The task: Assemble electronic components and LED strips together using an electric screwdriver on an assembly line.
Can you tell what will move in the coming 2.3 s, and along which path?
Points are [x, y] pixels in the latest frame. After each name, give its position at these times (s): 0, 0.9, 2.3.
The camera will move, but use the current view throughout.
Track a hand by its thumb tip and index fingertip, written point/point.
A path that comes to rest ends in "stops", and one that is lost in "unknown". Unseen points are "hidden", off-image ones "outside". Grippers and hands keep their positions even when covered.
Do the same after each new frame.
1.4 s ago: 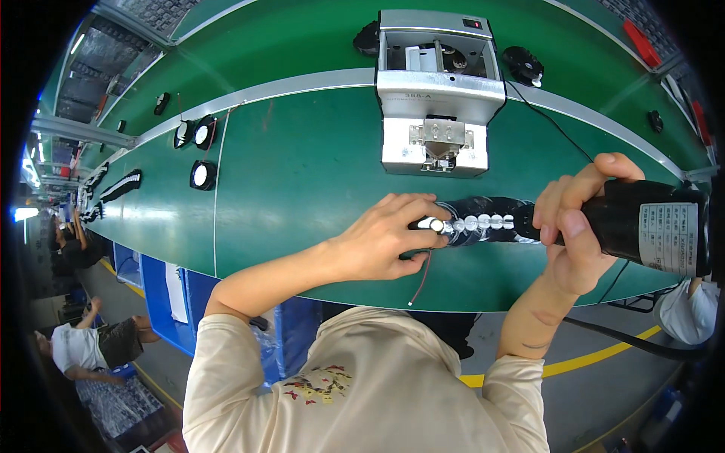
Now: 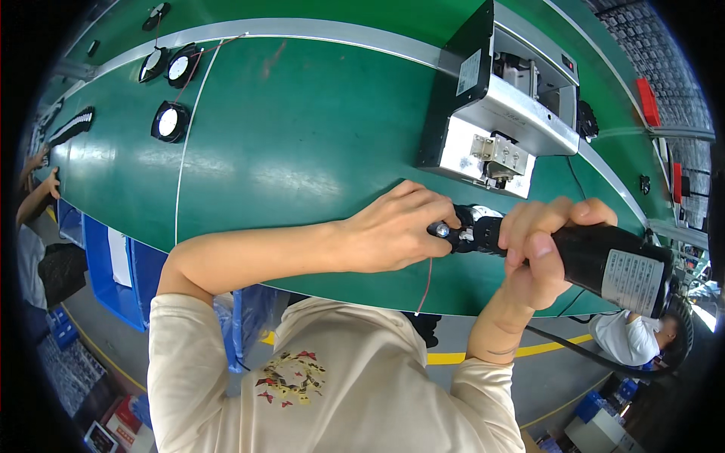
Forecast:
black electric screwdriver: [578, 256] [643, 209] [549, 308]
right hand: [536, 237]/[582, 200] [631, 186]/[663, 141] [487, 279]/[541, 262]

